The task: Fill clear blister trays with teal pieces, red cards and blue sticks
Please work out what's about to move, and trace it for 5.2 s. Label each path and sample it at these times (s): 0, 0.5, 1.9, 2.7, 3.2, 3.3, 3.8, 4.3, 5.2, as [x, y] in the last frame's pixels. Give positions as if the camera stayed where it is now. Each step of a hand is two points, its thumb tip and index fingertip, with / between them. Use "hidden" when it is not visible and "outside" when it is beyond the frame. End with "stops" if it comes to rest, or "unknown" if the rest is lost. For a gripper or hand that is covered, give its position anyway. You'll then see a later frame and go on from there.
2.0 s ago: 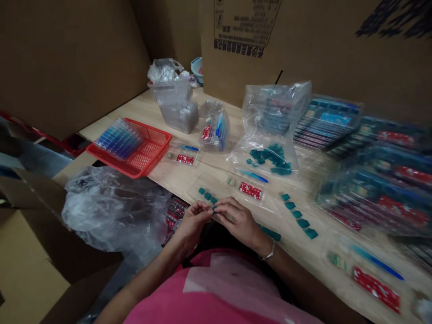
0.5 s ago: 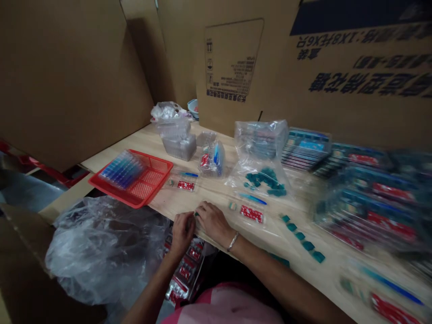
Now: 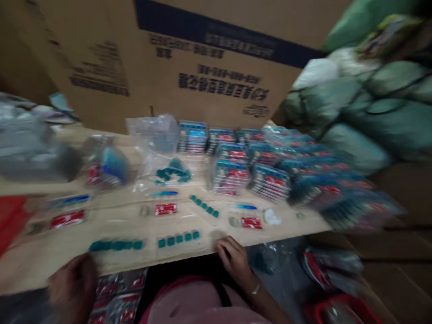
clear strip of teal squares: [117, 245] [117, 245] [117, 245] [117, 245] [117, 245] [117, 245] [117, 252] [107, 245] [104, 252]
clear strip of teal squares: [179, 239] [179, 239] [198, 260] [247, 208] [252, 210] stops
clear strip of teal squares: [205, 206] [205, 206] [205, 206] [205, 206] [205, 206] [205, 206] [204, 223] [208, 222] [208, 222]
right hand: [220, 247]/[213, 247] [223, 244]/[217, 244] [219, 270]/[212, 266] [266, 210]/[266, 200] [257, 213]/[252, 206] [241, 216]/[234, 210] [215, 236]/[205, 228] [165, 217]/[165, 218] [164, 217]/[165, 220]

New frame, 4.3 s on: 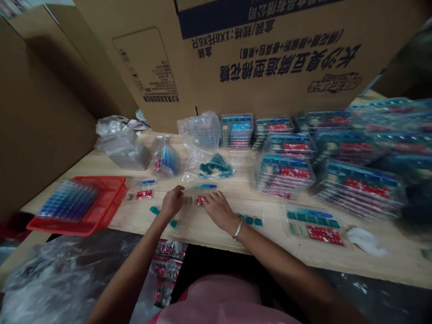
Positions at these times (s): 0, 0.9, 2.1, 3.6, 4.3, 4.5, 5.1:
clear strip of teal squares: [163, 217] [161, 221] [233, 238] [191, 199] stops
clear strip of teal squares: [246, 220] [246, 220] [246, 220] [246, 220] [246, 213] [248, 212] [248, 207]
blister tray with red card and blue stick: [142, 190] [142, 190] [142, 190] [142, 190] [164, 198] [213, 232] [216, 229]
blister tray with red card and blue stick: [201, 195] [197, 197] [191, 204] stops
small beige and green piece: [130, 196] [130, 196] [130, 196] [130, 196] [174, 223] [194, 235] [202, 235]
left hand: [178, 196]/[184, 189] [164, 226]/[162, 216] [211, 237]/[217, 233] [162, 203]/[160, 191] [170, 217]/[176, 212] [219, 257]/[226, 253] [198, 238]/[198, 237]
right hand: [204, 205]/[204, 206] [203, 205]/[204, 208] [261, 253]/[251, 244] [210, 209]/[209, 200] [251, 227]/[247, 227] [254, 229]/[248, 226] [229, 233]/[223, 232]

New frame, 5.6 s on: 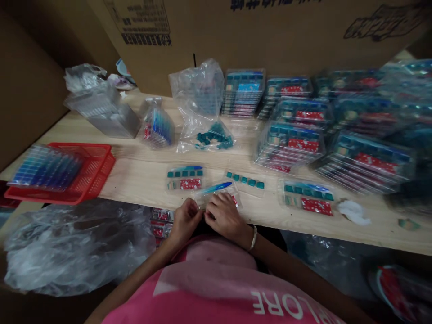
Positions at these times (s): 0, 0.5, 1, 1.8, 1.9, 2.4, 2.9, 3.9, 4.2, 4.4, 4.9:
clear strip of teal squares: [245, 180] [245, 180] [245, 180] [245, 180] [245, 180] [245, 180] [245, 180] [245, 180] [245, 180] [244, 188] [242, 206]
blister tray with red card and blue stick: [217, 198] [217, 201] [217, 199] [225, 204] [226, 205] [230, 207] [229, 206] [249, 174] [242, 177] [243, 184] [241, 203]
small beige and green piece: [200, 209] [202, 211] hidden hidden hidden [214, 214] [212, 212] [230, 173] [235, 163] [232, 171] [232, 183]
left hand: [203, 210]/[197, 213] [187, 187]/[185, 182] [201, 212]/[199, 203] [209, 216]/[209, 206] [208, 214]/[209, 205] [209, 211]/[211, 212] [209, 224]/[211, 213] [233, 163]/[234, 156] [227, 168]/[230, 159] [225, 178]/[227, 167] [224, 187]/[227, 179]
right hand: [205, 212]/[208, 214] [206, 215]/[206, 214] [204, 213]/[204, 212] [225, 226]/[222, 228] [230, 228]/[225, 226] [240, 227]/[232, 221] [243, 227]/[234, 222] [269, 173]/[272, 162] [260, 177]/[258, 166] [258, 177]/[254, 175] [242, 200]/[244, 190]

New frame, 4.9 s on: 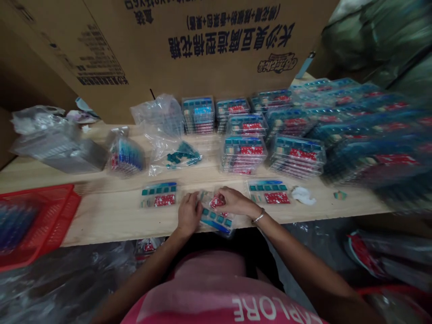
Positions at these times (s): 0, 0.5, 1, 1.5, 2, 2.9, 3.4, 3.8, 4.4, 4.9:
clear strip of teal squares: [216, 217] [217, 219] [212, 198] [213, 198] [213, 198] [197, 176] [201, 179] stops
blister tray with red card and blue stick: [216, 213] [217, 215] [212, 203] stops
small beige and green piece: [205, 196] [205, 198] [199, 211] [197, 209] [198, 211] [196, 212] [198, 213] [197, 208] [194, 206] [189, 210]
left hand: [198, 202]/[200, 193] [197, 201]/[201, 193] [195, 224]/[200, 206] [198, 221]/[197, 199] [199, 220]/[199, 201] [182, 191]/[185, 184] [192, 214]/[194, 218] [197, 207]/[194, 206] [197, 206]/[193, 203] [191, 214]/[184, 209]
right hand: [217, 210]/[217, 200] [216, 213]/[214, 205] [214, 227]/[205, 218] [229, 213]/[225, 204] [225, 217]/[222, 205] [199, 213]/[198, 214] [204, 210]/[201, 213] [200, 205]/[197, 205] [196, 204]/[198, 206] [202, 211]/[202, 216]

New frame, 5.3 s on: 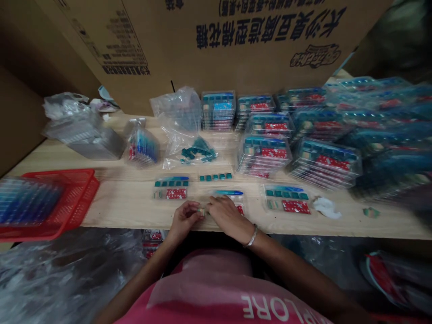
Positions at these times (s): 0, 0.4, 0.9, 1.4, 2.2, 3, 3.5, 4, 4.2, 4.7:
left hand: [204, 214]/[199, 207] [205, 215]/[199, 207] [205, 216]/[200, 210] [203, 214]/[198, 211] [200, 215]/[198, 211] [201, 218]/[197, 208] [204, 216]/[201, 207] [203, 213]/[208, 203] [201, 213]/[205, 211] [189, 200]/[191, 198]
right hand: [209, 212]/[209, 215] [210, 212]/[212, 217] [207, 212]/[202, 214] [206, 211]/[204, 213] [204, 212]/[199, 218] [208, 220]/[206, 215] [211, 213]/[208, 214] [211, 211]/[207, 214] [219, 202]/[215, 205] [230, 185]/[223, 185]

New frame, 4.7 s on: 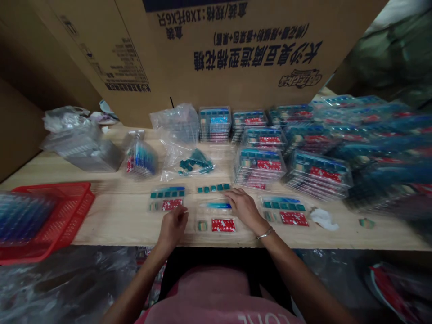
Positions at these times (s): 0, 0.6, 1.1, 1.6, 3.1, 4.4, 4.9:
clear strip of teal squares: [167, 193] [167, 193] [167, 193] [167, 193] [154, 198] hidden hidden
clear strip of teal squares: [213, 188] [213, 187] [211, 193] [221, 204] [228, 204] [163, 206] [204, 203]
blister tray with red card and blue stick: [216, 218] [216, 218] [216, 218] [216, 218] [228, 208] [163, 213] [202, 209]
blister tray with red card and blue stick: [167, 199] [167, 199] [167, 199] [167, 199] [154, 205] [163, 217] [203, 214]
small beige and green piece: [202, 225] [202, 225] [202, 225] [202, 225] [212, 213] hidden hidden
left hand: [188, 213]/[189, 210] [195, 187]/[196, 178] [193, 189]/[190, 182] [197, 207]/[202, 205] [172, 222]/[170, 204] [158, 214]/[151, 204] [194, 207]/[186, 196]
right hand: [229, 196]/[222, 197] [230, 188]/[227, 187] [232, 198]/[230, 185] [242, 210]/[234, 210] [222, 228]/[216, 209] [166, 235]/[163, 205] [285, 226]/[283, 206]

